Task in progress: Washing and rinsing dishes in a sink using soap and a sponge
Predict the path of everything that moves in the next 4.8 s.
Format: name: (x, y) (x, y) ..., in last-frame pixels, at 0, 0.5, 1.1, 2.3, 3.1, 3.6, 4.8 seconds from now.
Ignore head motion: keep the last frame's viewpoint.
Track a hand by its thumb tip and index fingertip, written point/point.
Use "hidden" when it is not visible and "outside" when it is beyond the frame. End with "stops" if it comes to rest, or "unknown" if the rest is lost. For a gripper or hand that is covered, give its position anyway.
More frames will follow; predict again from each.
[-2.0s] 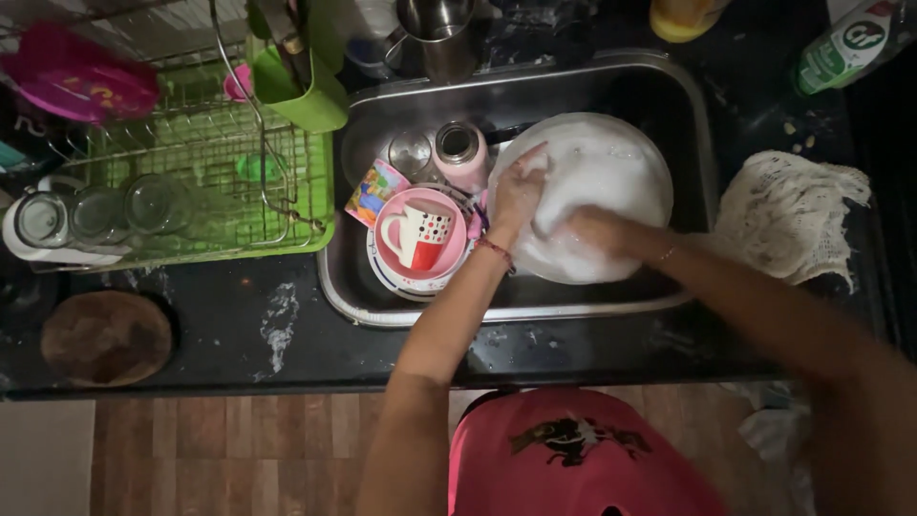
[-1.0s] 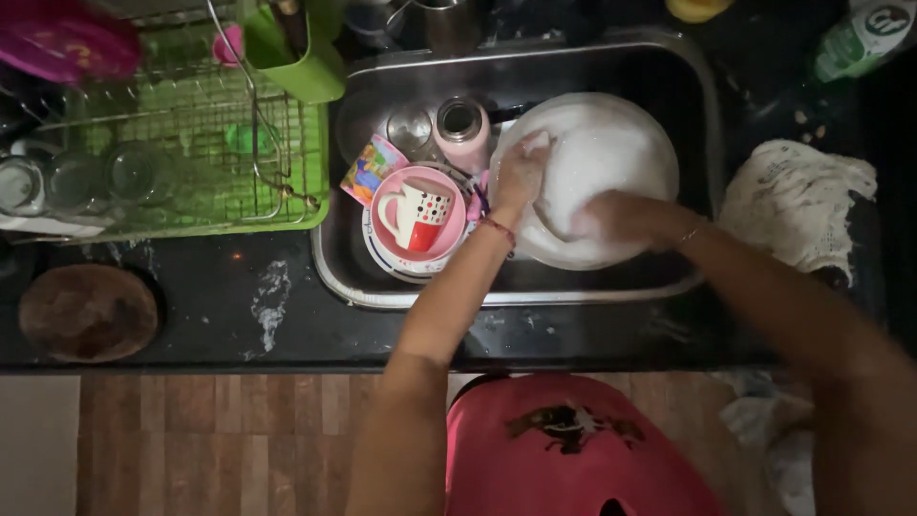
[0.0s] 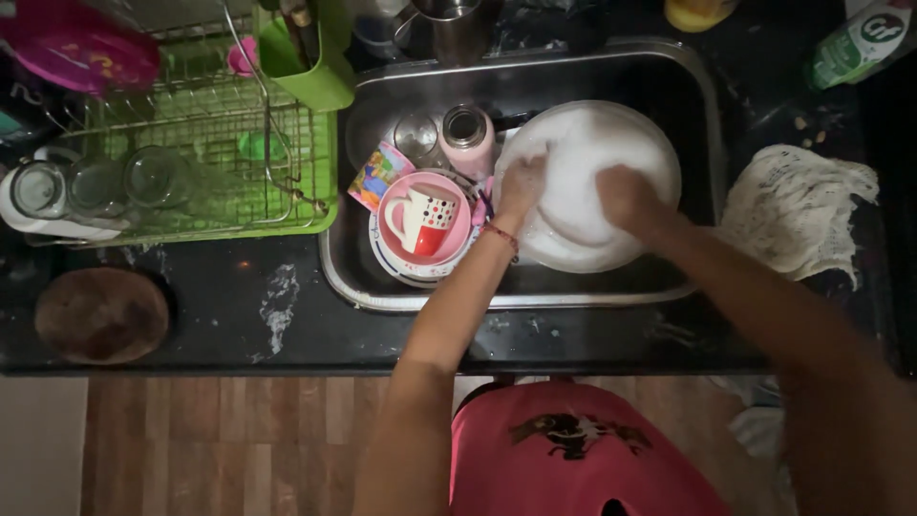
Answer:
clear plastic bowl: (596, 182) (600, 178) (600, 178) (602, 168) (587, 153) (567, 159) (579, 163)
soapy white scrubbing cloth: (572, 212) (566, 206) hidden (640, 164) (636, 182) (634, 193) (658, 141)
left hand: (548, 156)/(540, 165) (553, 144)/(544, 159) (540, 145)/(541, 164) (569, 154)/(574, 142) (495, 136)/(519, 134) (542, 159)/(545, 172) (487, 163)/(509, 179)
right hand: (603, 192)/(605, 193) (564, 221)/(555, 194) (580, 188)/(585, 179) (583, 198)/(588, 125) (622, 182)/(628, 166) (622, 200)/(627, 181) (669, 135)/(655, 136)

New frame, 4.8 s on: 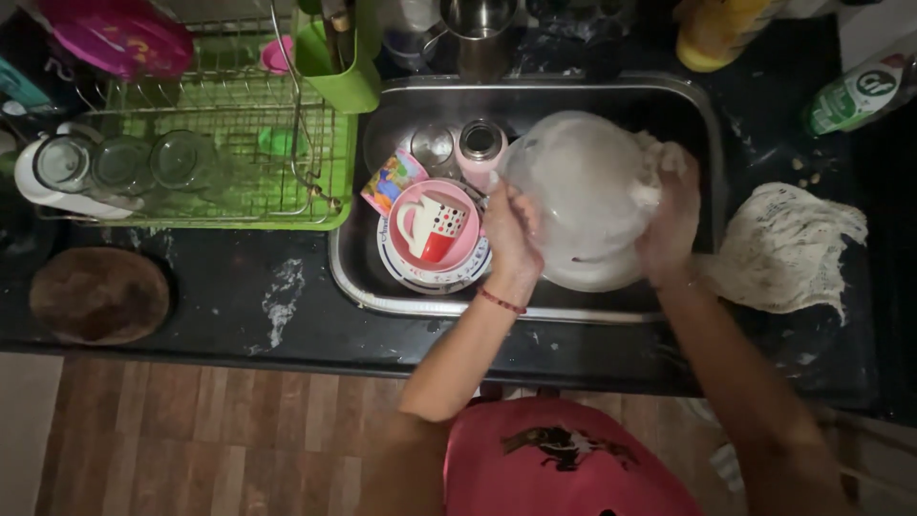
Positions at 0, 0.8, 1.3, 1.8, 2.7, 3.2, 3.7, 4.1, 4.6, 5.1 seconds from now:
clear plastic bowl: (579, 186) (599, 196) (482, 145) (458, 138) stops
yellow plastic colander: hidden hidden hidden outside outside outside (725, 225) (619, 214) (614, 199) (605, 203)
soapy white scrubbing cloth: (656, 169) (617, 233) hidden hidden hidden hidden (587, 110) (666, 101) (587, 215) (577, 243)
left hand: (493, 179)/(513, 196) (565, 207)/(570, 190) (422, 176)/(433, 175) (468, 209)/(463, 191) (594, 241)/(598, 195) (545, 250)/(557, 222) (591, 150)/(581, 107) (664, 145)/(652, 94) (590, 244)/(583, 213) (536, 221)/(522, 178)
right hand: (667, 164)/(654, 165) (572, 171)/(569, 157) (615, 203)/(606, 174) (621, 263)/(621, 252) outside outside (773, 339)/(754, 324) (650, 278)/(647, 263) (584, 266)/(575, 238) (584, 251)/(571, 244)

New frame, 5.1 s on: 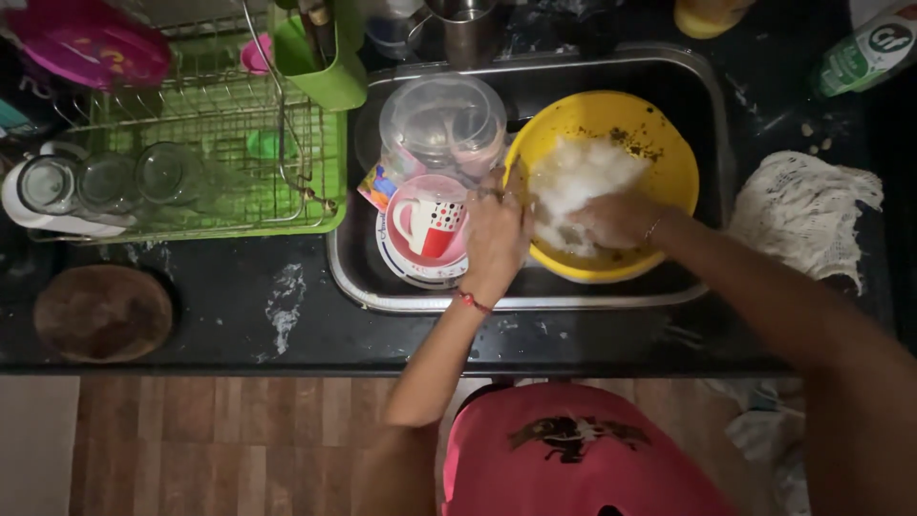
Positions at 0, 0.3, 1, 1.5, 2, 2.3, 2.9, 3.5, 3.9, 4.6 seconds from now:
soapy white scrubbing cloth: (576, 226) (583, 189) (572, 218) (566, 182) (589, 206) (562, 168) (548, 173) (566, 240) (634, 156) (628, 184)
left hand: (531, 208)/(513, 164) (523, 197)/(507, 162) (523, 199)/(509, 154) (525, 200)/(511, 168) (522, 200)/(512, 158) (524, 200)/(513, 161) (534, 184)/(512, 171) (520, 193)/(509, 158) stops
right hand: (583, 234)/(569, 227) (562, 191)/(560, 185) (577, 239)/(581, 234) (552, 183)/(544, 174) (589, 235)/(587, 228) (556, 194)/(572, 198) (522, 197)/(538, 180) (572, 253)/(570, 250) (636, 173)/(640, 168) (624, 200)/(628, 194)

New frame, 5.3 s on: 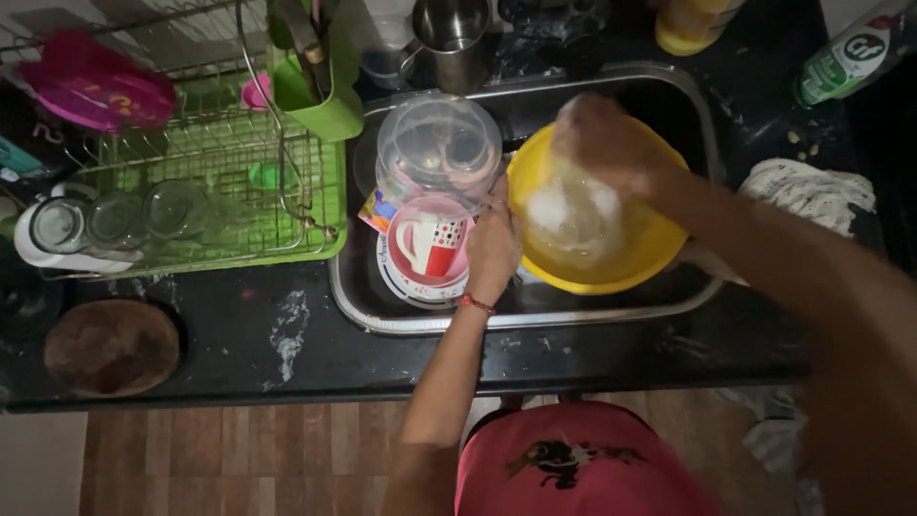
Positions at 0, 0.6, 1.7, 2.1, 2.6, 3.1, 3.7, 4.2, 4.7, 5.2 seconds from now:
soapy white scrubbing cloth: (570, 120) (565, 250) (616, 269) (601, 209) (584, 137) (598, 228) (618, 165) (530, 195) (545, 261) (599, 269)
left hand: (520, 207)/(510, 192) (519, 196)/(505, 168) (512, 194)/(509, 156) (511, 191)/(506, 157) (513, 198)/(511, 163) (509, 193)/(507, 160) (508, 192)/(506, 161) (490, 155)/(516, 178) (503, 180)/(506, 151) (505, 190)/(511, 187)
right hand: (575, 141)/(575, 145) (565, 256)/(573, 243) (630, 294)/(609, 252) (628, 156)/(625, 154) (582, 160)/(585, 148) (599, 228)/(599, 223) (619, 167)/(619, 165) (510, 180)/(526, 183) (541, 286)/(540, 247) (614, 295)/(591, 258)

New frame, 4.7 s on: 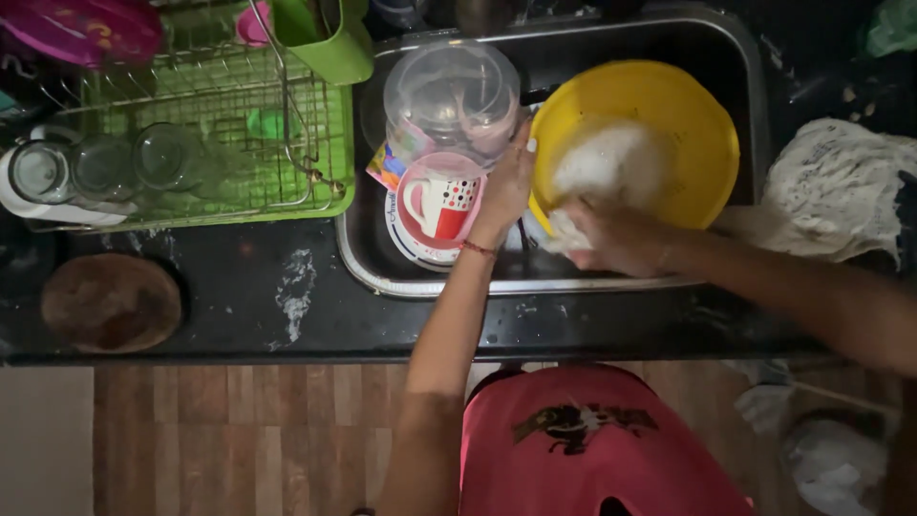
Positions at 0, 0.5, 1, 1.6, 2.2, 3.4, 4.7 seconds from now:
yellow plastic colander: (633, 155) (633, 163) (644, 180) (586, 139) (563, 123) (636, 145) (544, 97)
soapy white scrubbing cloth: (567, 232) (625, 242) (683, 216) (741, 28) hidden (663, 38) (649, 100)
left hand: (527, 143)/(531, 110) (538, 154)/(538, 151) (579, 250)/(582, 203) (467, 139)/(481, 145) (480, 146)/(488, 144) (592, 125)/(588, 136) (444, 124)/(471, 113)
right hand: (562, 259)/(563, 218) (639, 271)/(617, 230) (698, 239)/(651, 194) (724, 72)/(709, 59) (587, 176)/(606, 147) (660, 56)/(647, 28) (626, 116)/(665, 80)

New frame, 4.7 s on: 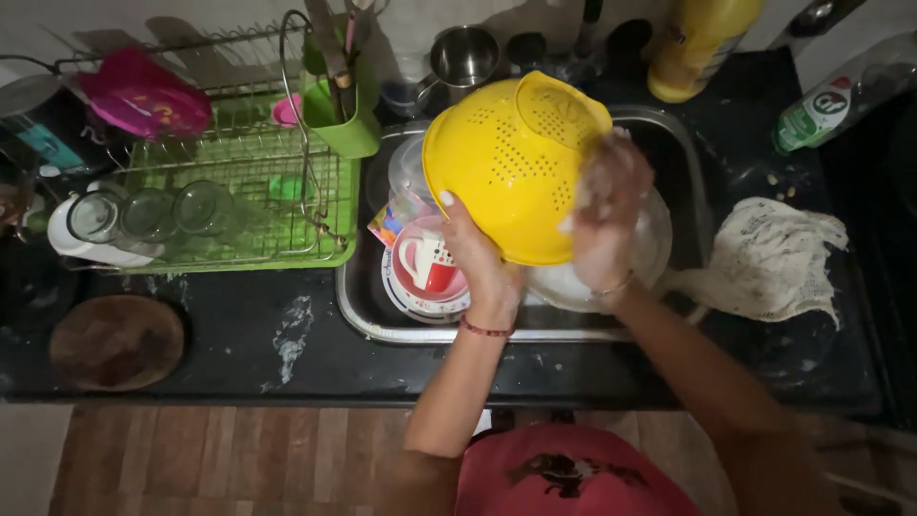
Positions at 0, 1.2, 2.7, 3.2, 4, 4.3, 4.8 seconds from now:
yellow plastic colander: (516, 166) (547, 164) (576, 189) (556, 179) (539, 209) (540, 216) (556, 211)
soapy white scrubbing cloth: (602, 172) (631, 175) hidden hidden (639, 123) (553, 175) (592, 150)
left hand: (436, 183)/(460, 177) (502, 209)/(484, 192) (556, 270)/(532, 270) (502, 241)/(495, 247) (474, 209)/(483, 200) (482, 200)/(492, 199) (502, 195)/(512, 202)
right hand: (586, 184)/(612, 157) (619, 191)/(640, 158) (620, 141)/(607, 156) (588, 235)/(596, 231) (620, 155)/(645, 107) (551, 203)/(561, 156) (576, 175)/(568, 151)

